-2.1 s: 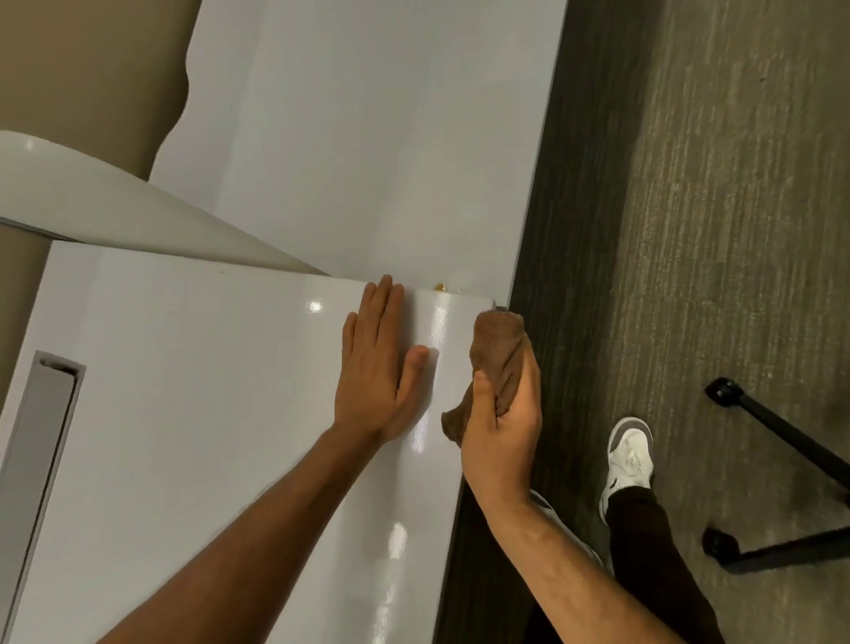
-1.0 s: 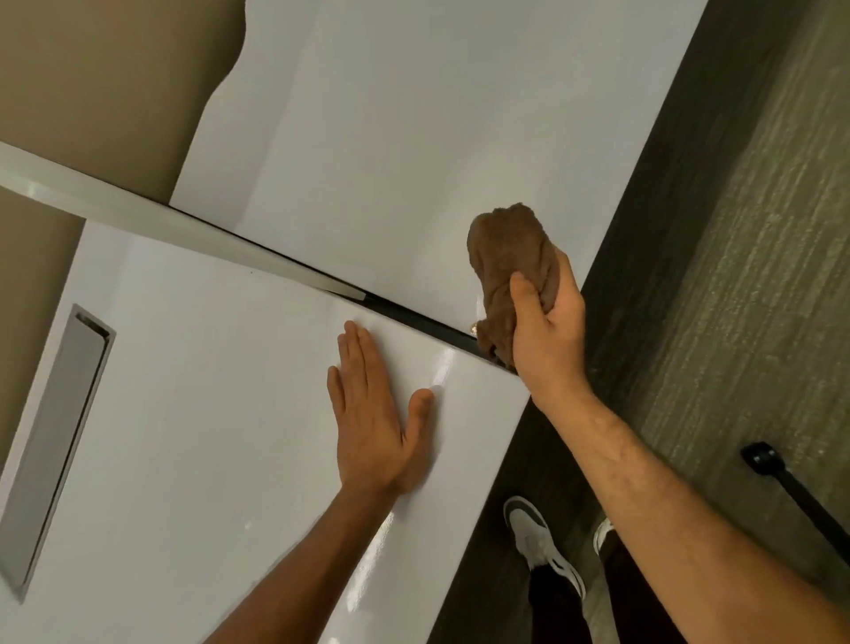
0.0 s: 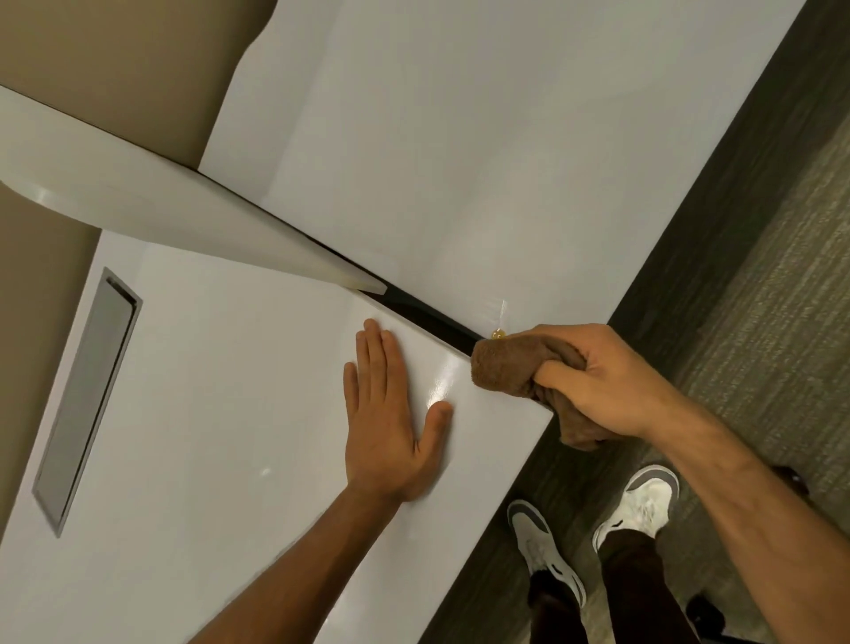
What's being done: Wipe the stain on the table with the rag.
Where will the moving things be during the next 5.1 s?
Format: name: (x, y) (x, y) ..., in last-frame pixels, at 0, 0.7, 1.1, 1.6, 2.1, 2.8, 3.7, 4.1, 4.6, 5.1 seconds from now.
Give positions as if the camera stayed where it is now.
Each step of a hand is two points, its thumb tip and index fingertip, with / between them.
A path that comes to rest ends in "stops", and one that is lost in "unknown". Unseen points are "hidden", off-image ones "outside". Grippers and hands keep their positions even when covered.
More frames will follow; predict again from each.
brown rag: (531, 373) (429, 274) (422, 301) (480, 331) (500, 299) (452, 341) (418, 308) (425, 320) (558, 414) (497, 303)
right hand: (527, 361)/(498, 349) (437, 263)/(412, 251) (425, 295)/(394, 278) (491, 331)/(451, 320) (501, 295)/(464, 269) (453, 358)/(415, 312) (416, 318)/(387, 277) (421, 328)/(397, 290) (552, 427)/(536, 369) (502, 313)/(482, 266)

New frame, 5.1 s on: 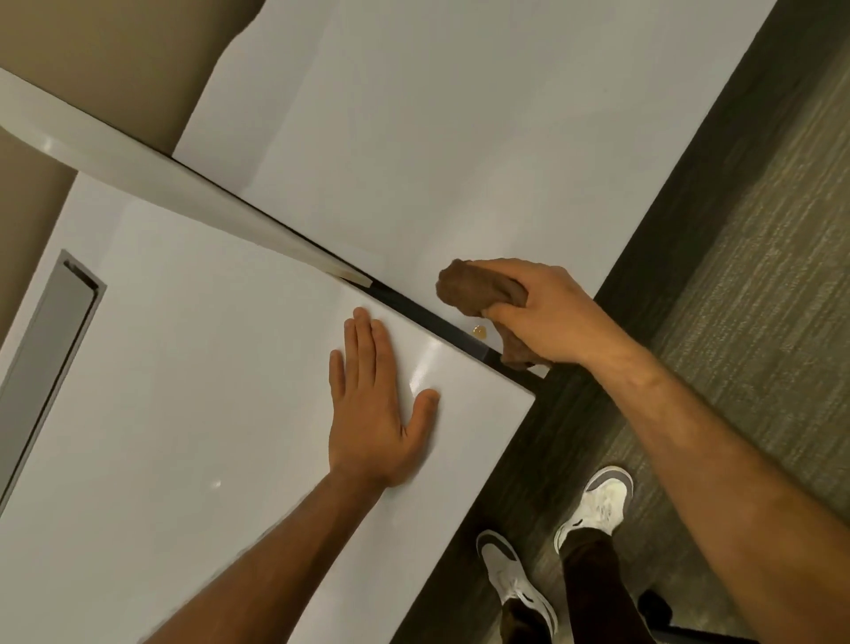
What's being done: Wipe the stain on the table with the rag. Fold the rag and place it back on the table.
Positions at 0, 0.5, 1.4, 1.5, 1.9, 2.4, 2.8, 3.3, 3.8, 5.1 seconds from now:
brown rag: (483, 295) (500, 342) (373, 508) (381, 499) (309, 371) (166, 486) (240, 643) outside hidden outside
left hand: (433, 381)/(376, 317) (429, 385)/(373, 321) outside/(171, 586) outside/(157, 600) (201, 641)/(154, 602) outside/(147, 608) outside/(137, 618) outside unknown
right hand: (488, 304)/(470, 260) (526, 359)/(479, 330) (360, 528)/(377, 454) (355, 521)/(380, 448) (271, 385)/(293, 327) (162, 522)/(138, 483) outside/(206, 638) outside unknown

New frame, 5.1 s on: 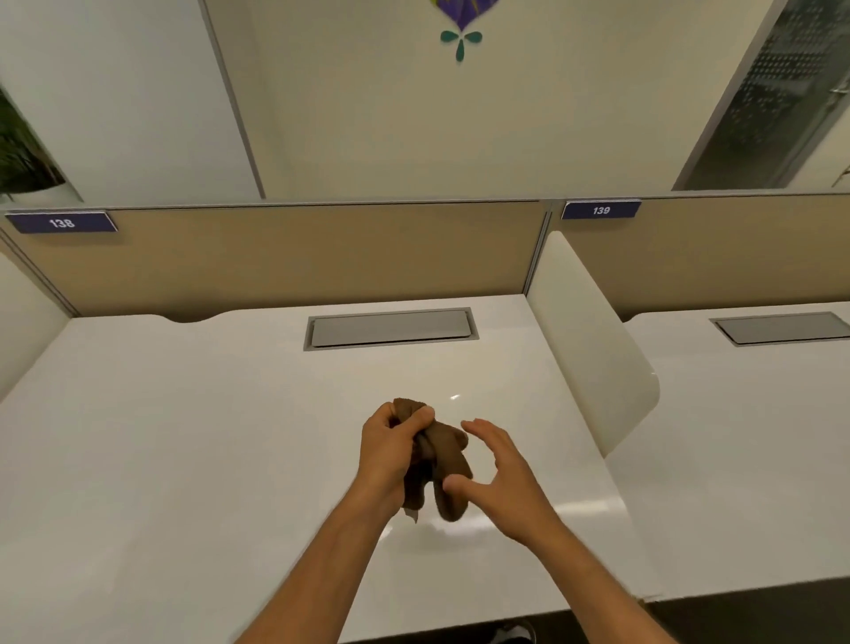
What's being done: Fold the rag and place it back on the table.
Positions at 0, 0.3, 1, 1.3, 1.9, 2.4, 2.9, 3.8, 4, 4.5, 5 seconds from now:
brown rag: (433, 457) (442, 437) (491, 444) (464, 431) (453, 452) (457, 385) (451, 469) (434, 452) (434, 453) (437, 451) (412, 460)
left hand: (432, 411)/(427, 412) (430, 395)/(433, 393) (467, 413)/(459, 404) (477, 435)/(464, 396) (409, 417)/(416, 405) (351, 422)/(375, 417) (370, 520)/(378, 515) (496, 450)/(485, 416) (482, 462)/(483, 423) (458, 393)/(458, 397) (388, 407)/(384, 403)
right hand: (442, 482)/(461, 421) (465, 431)/(454, 407) (474, 378)/(463, 386) (478, 400)/(455, 391) (532, 363)/(513, 368) (553, 413)/(539, 410) (538, 531)/(533, 515) (477, 494)/(476, 465) (481, 496)/(475, 465) (478, 491)/(473, 458) (371, 517)/(378, 486)

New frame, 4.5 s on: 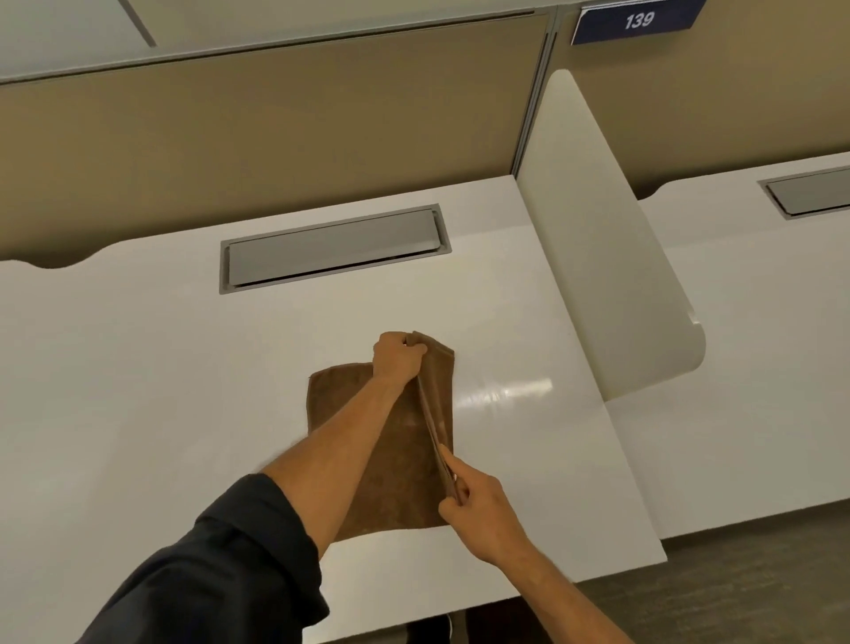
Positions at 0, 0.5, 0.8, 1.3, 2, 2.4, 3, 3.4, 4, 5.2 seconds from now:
brown rag: (392, 438) (364, 444) (359, 448) (363, 449) (373, 466) (376, 447) (386, 449) (365, 446) (361, 451) (510, 304)
left hand: (420, 347)/(421, 351) (330, 374)/(327, 365) (315, 443)/(294, 419) (324, 527)/(316, 515) (326, 496)/(311, 488) (321, 459)/(313, 438) (370, 476)/(367, 459) (363, 427)/(354, 417) (348, 469)/(338, 455) (503, 329)/(488, 305)
right hand: (443, 498)/(438, 448) (311, 537)/(322, 484) (404, 502)/(413, 486) (420, 514)/(427, 508) (429, 472)/(440, 463) (437, 442)/(446, 429) (437, 457)/(442, 453) (356, 479)/(354, 463) (367, 469)/(401, 437) (535, 314)/(533, 294)

